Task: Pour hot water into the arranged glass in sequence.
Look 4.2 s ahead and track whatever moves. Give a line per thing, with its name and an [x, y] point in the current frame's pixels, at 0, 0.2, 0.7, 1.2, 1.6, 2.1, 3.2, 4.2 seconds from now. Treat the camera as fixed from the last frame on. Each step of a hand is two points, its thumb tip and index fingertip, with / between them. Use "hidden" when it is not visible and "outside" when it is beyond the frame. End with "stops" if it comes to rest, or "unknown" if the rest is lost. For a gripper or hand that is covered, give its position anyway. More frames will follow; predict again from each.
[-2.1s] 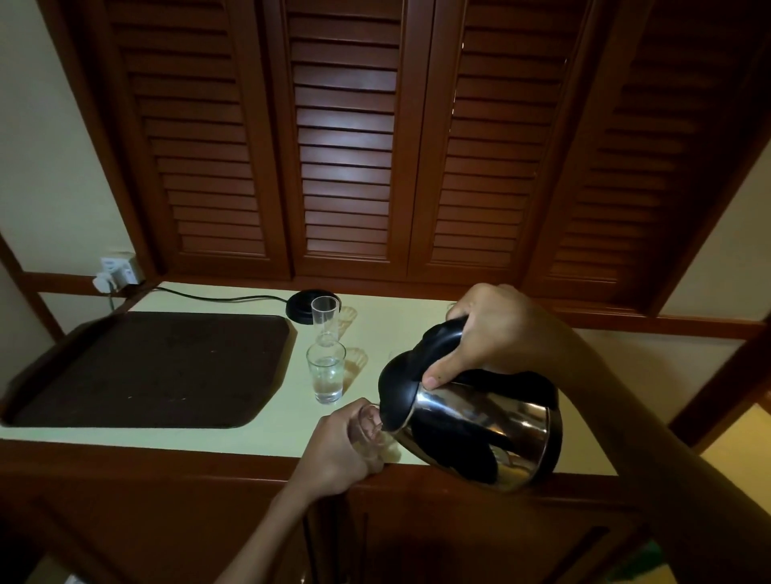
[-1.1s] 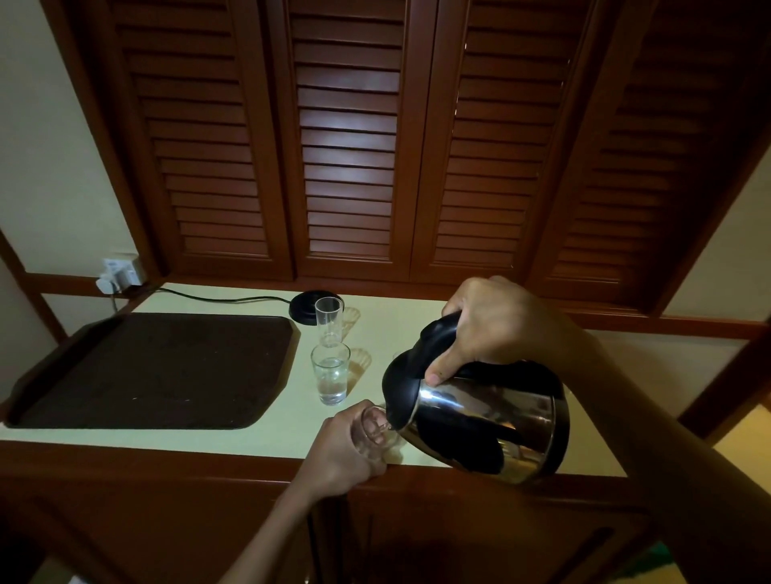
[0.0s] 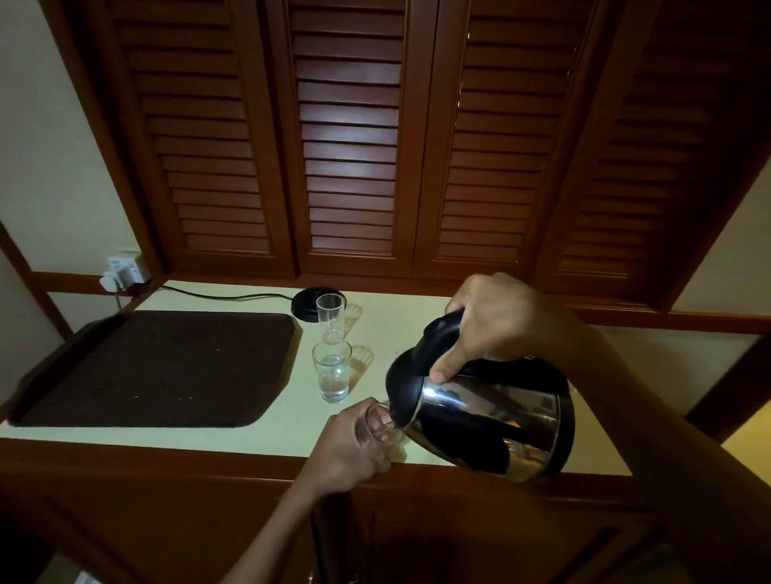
steel electric kettle with black handle: [482, 407] [484, 407] [486, 405] [492, 408] [500, 394] [587, 360] [594, 337] [512, 348]
small clear drinking glass: [379, 431] [379, 432] [381, 432] [380, 428] [376, 403] [415, 297] [421, 316] [414, 312]
left hand: [387, 466]/[390, 429] [389, 467]/[391, 432] [396, 466]/[394, 429] [397, 465]/[398, 428] [396, 435]/[388, 398] [438, 296]/[416, 285] [433, 329]/[418, 314] [333, 340]/[332, 318]
right hand: [424, 383]/[445, 352] [426, 382]/[446, 352] [427, 379]/[445, 348] [437, 380]/[448, 351] [493, 340]/[501, 335] [602, 305]/[598, 303] [604, 289]/[606, 285] [521, 298]/[531, 297]

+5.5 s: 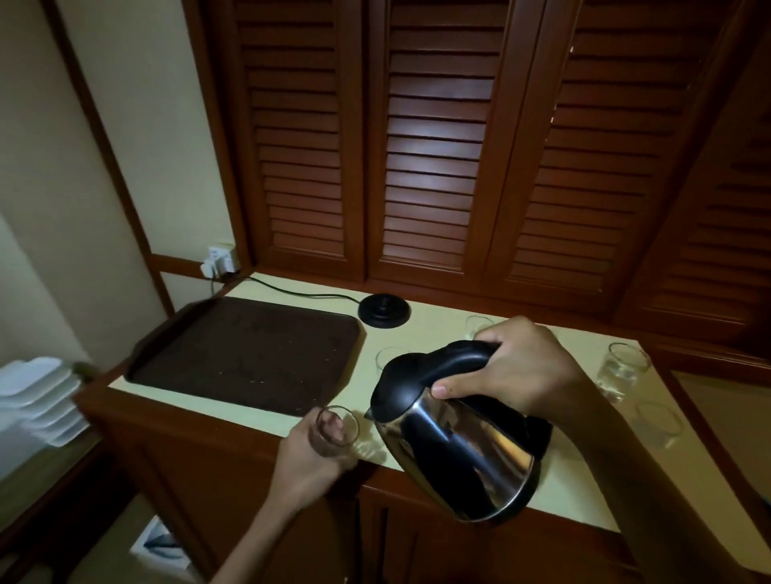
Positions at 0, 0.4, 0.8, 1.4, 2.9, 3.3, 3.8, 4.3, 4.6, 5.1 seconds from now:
steel electric kettle with black handle: [458, 436] [447, 435] [449, 436] [451, 430] [463, 431] [465, 429] [468, 427] [468, 429] stops
small clear drinking glass: [334, 434] [349, 447] [359, 451] [362, 454] [371, 464] [373, 462] [376, 460] [377, 458] [377, 457] [377, 451]
left hand: [358, 467]/[346, 436] [366, 482]/[358, 453] [375, 488]/[366, 454] [378, 491]/[372, 453] [383, 504]/[381, 466] [388, 503]/[383, 464] [387, 501]/[385, 463] [387, 498]/[384, 461] [386, 495]/[383, 461] [384, 485]/[384, 452]
right hand: [428, 392]/[456, 378] [399, 406]/[433, 378] [391, 412]/[410, 361] [394, 410]/[413, 367] [400, 416]/[403, 358] [407, 417]/[429, 360] [409, 411]/[415, 360] [409, 415]/[410, 348] [412, 414]/[414, 341] [416, 407]/[423, 355]

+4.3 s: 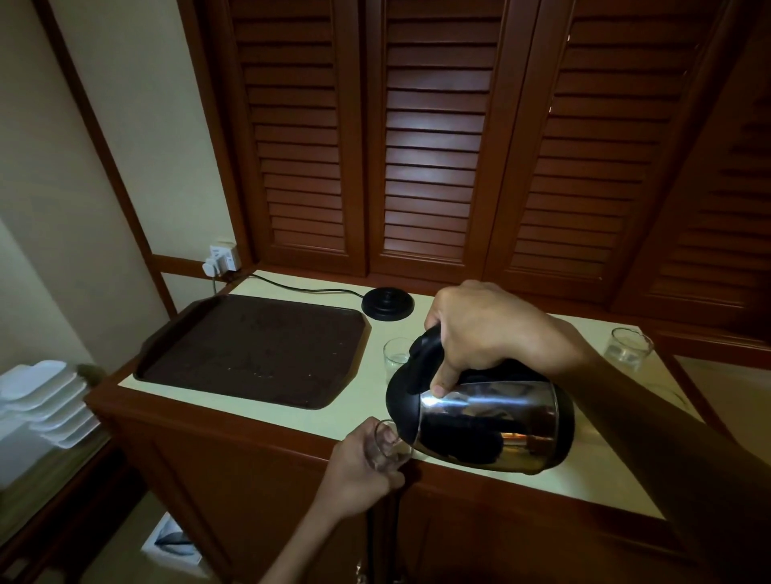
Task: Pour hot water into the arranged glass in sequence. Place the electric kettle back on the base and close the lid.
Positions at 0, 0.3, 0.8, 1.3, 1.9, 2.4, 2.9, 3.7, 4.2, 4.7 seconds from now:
steel electric kettle with black handle: [479, 412] [481, 410] [486, 411] [490, 387] [530, 337] [561, 303] [559, 292] [459, 224] [399, 253] [389, 266]
small clear drinking glass: [388, 446] [388, 444] [388, 438] [377, 406] [391, 287] [404, 315] [412, 325] stops
left hand: [399, 483]/[395, 448] [398, 480]/[394, 448] [396, 471]/[394, 440] [404, 432]/[387, 403] [420, 290]/[405, 276] [422, 318]/[414, 307] [421, 341]/[420, 323] [452, 169]/[441, 155] [395, 226]/[394, 210] [388, 237]/[387, 219]
right hand: [421, 399]/[419, 335] [425, 398]/[422, 329] [429, 391]/[432, 341] [456, 344]/[476, 326] [542, 287]/[561, 284] [578, 251]/[594, 262] [582, 240]/[585, 254] [467, 202]/[477, 195] [409, 238]/[420, 236] [405, 252]/[411, 248]

